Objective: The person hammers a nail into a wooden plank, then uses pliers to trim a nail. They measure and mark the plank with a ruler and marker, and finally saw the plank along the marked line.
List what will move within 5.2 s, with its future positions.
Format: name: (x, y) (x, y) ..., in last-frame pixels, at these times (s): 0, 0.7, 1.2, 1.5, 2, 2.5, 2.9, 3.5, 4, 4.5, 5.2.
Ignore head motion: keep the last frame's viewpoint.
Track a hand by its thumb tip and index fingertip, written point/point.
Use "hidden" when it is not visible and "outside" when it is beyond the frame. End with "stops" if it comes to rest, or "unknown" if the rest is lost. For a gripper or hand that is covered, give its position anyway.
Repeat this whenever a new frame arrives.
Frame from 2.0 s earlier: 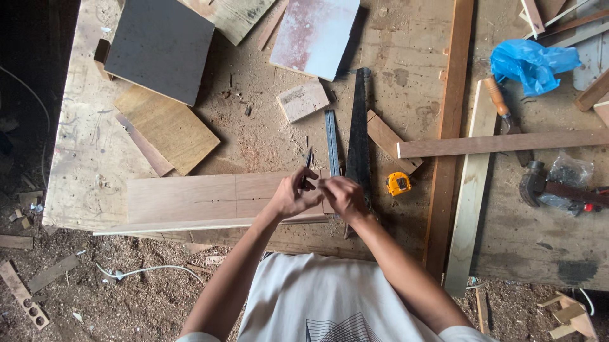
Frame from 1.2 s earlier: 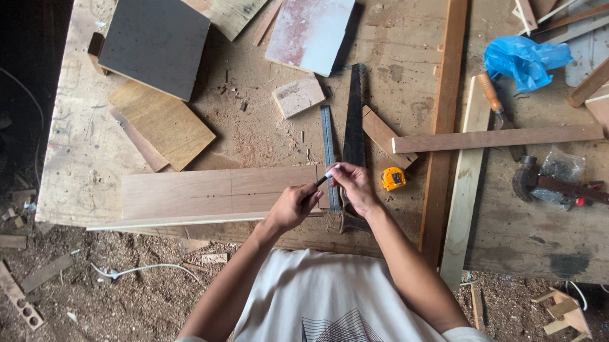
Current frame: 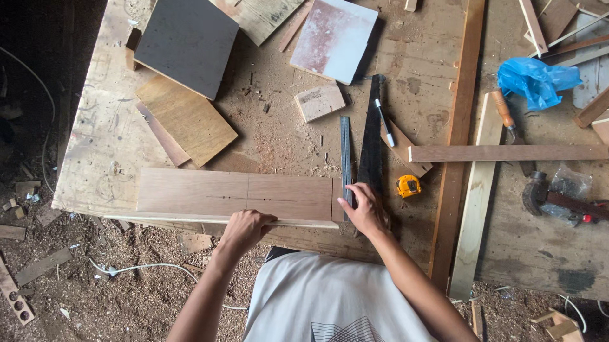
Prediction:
black marker with white cap: (384, 123) (448, 99) stops
L-shaped wooden plank assembly: (233, 201) (245, 210) (230, 211) (255, 162) (304, 173) (291, 193) stops
handsaw with wooden handle: (371, 155) (371, 155) (371, 155) (371, 155) (371, 155) (371, 155) (371, 155) (397, 164) (372, 161) (237, 334) outside
left hand: (275, 226)/(275, 221) (242, 217)/(195, 235) (237, 243)/(200, 235) (234, 192)/(204, 161) (277, 176)/(288, 143) (279, 199)/(278, 175) (254, 263)/(235, 261) (309, 218)/(300, 209) (300, 231)/(289, 223) (220, 309)/(217, 307) (227, 289)/(238, 286)
right hand: (342, 201)/(349, 188) (327, 199)/(335, 185) (305, 211)/(312, 202) (306, 205)/(307, 207) (296, 230)/(304, 229) (335, 205)/(335, 194) (382, 222)/(393, 215) (377, 230)/(388, 203) (364, 214)/(377, 205) (310, 311)/(313, 297) (260, 334)/(259, 322)

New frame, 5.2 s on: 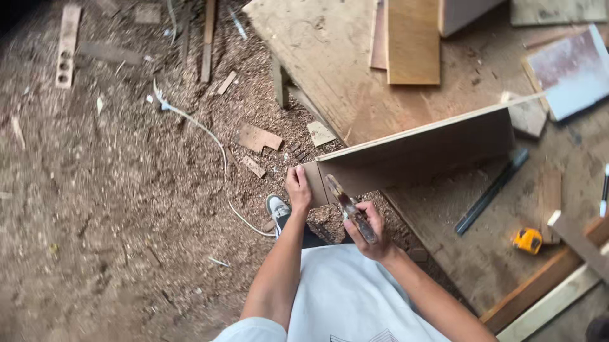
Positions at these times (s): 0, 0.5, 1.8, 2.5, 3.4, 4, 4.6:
L-shaped wooden plank assembly: (414, 148) (396, 116) (395, 122) (407, 117) (403, 116) (408, 126) (403, 117)
handsaw with wooden handle: (329, 179) (323, 163) (305, 170) (311, 171) (306, 169) (321, 179) (325, 183)
right hand: (346, 219)/(354, 210) (350, 205)/(355, 195) (338, 210)/(343, 210) (323, 193)/(331, 194) (326, 211)/(332, 212) (328, 206)/(333, 207) (335, 212)/(342, 215)

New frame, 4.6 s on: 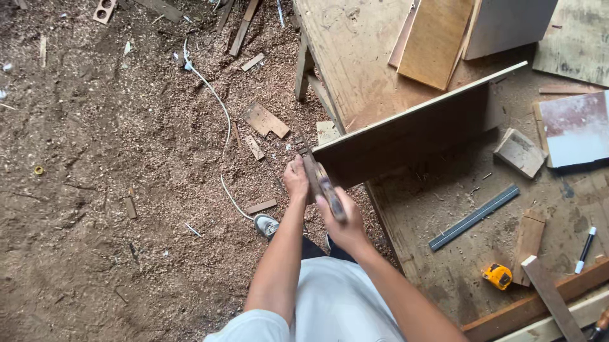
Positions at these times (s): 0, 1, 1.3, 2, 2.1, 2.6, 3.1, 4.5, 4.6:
handsaw with wooden handle: (316, 167) (326, 172) (331, 192) (341, 214) (342, 212) (339, 202) (327, 180) (329, 195) (344, 218)
right hand: (319, 199)/(325, 205) (331, 202)/(337, 207) (341, 235)/(344, 239) (352, 263)/(357, 263) (354, 267)/(360, 269) (348, 248)/(351, 249) (326, 204)/(333, 208) (334, 231)/(338, 230) (354, 269)/(359, 270)

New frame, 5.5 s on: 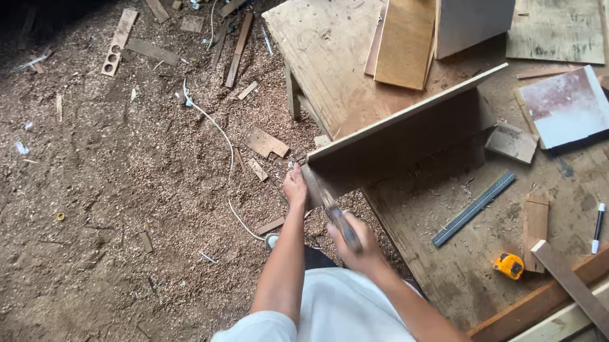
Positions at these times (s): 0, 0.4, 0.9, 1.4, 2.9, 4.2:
handsaw with wooden handle: (324, 194) (327, 201) (318, 177) (341, 204) (347, 212) (352, 218)
right hand: (330, 227)/(337, 232) (335, 239)/(338, 238) (320, 200)/(328, 203) (346, 238)/(352, 244) (359, 256)/(361, 252) (363, 264)/(365, 260)

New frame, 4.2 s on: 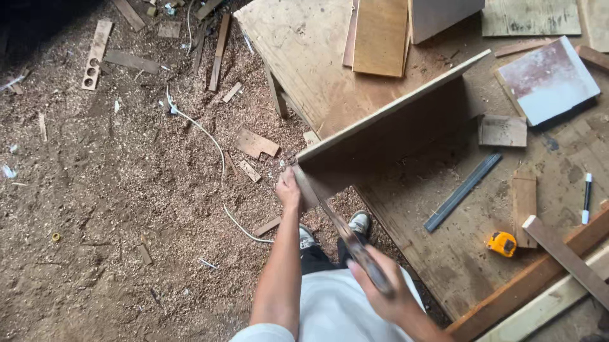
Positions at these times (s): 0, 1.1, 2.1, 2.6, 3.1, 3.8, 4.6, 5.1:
L-shaped wooden plank assembly: (388, 131) (397, 128) (392, 136) (397, 142) (392, 136) (401, 133) (400, 131) (406, 138)
handsaw with wooden handle: (337, 220) (307, 174) (317, 201) (312, 192) (336, 219) (326, 197) (314, 182) (309, 173)
left hand: (290, 170)/(292, 174) (297, 170)/(303, 176) (293, 174)/(298, 177) (293, 175)/(297, 181) (291, 173)/(298, 181) (301, 175)/(305, 180) (299, 174)/(305, 178) (304, 177)/(309, 180)
right hand: (351, 266)/(353, 262) (313, 196)/(317, 197) (328, 237)/(332, 234) (314, 217)/(327, 221) (359, 267)/(366, 273) (340, 241)/(348, 246) (321, 215)/(328, 218) (316, 196)/(323, 200)

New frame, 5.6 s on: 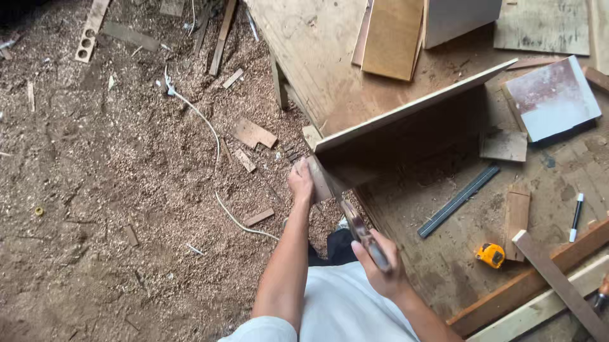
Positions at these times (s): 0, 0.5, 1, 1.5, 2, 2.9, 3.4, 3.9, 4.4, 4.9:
L-shaped wooden plank assembly: (407, 130) (408, 137) (409, 134) (409, 144) (415, 143) (413, 153) (418, 142) (417, 142) (417, 143) (418, 150)
handsaw with wooden handle: (344, 203) (321, 174) (329, 173) (331, 185) (322, 164) (350, 219) (328, 167) (329, 168) (331, 171) (345, 196)
right hand: (356, 250)/(363, 250) (327, 202)/(334, 204) (342, 206)/(349, 214) (341, 223)/(348, 225) (326, 192)/(331, 196) (365, 268)/(373, 259) (331, 194)/(339, 201) (335, 204)/(342, 210) (339, 205)/(345, 210) (350, 234)/(359, 242)

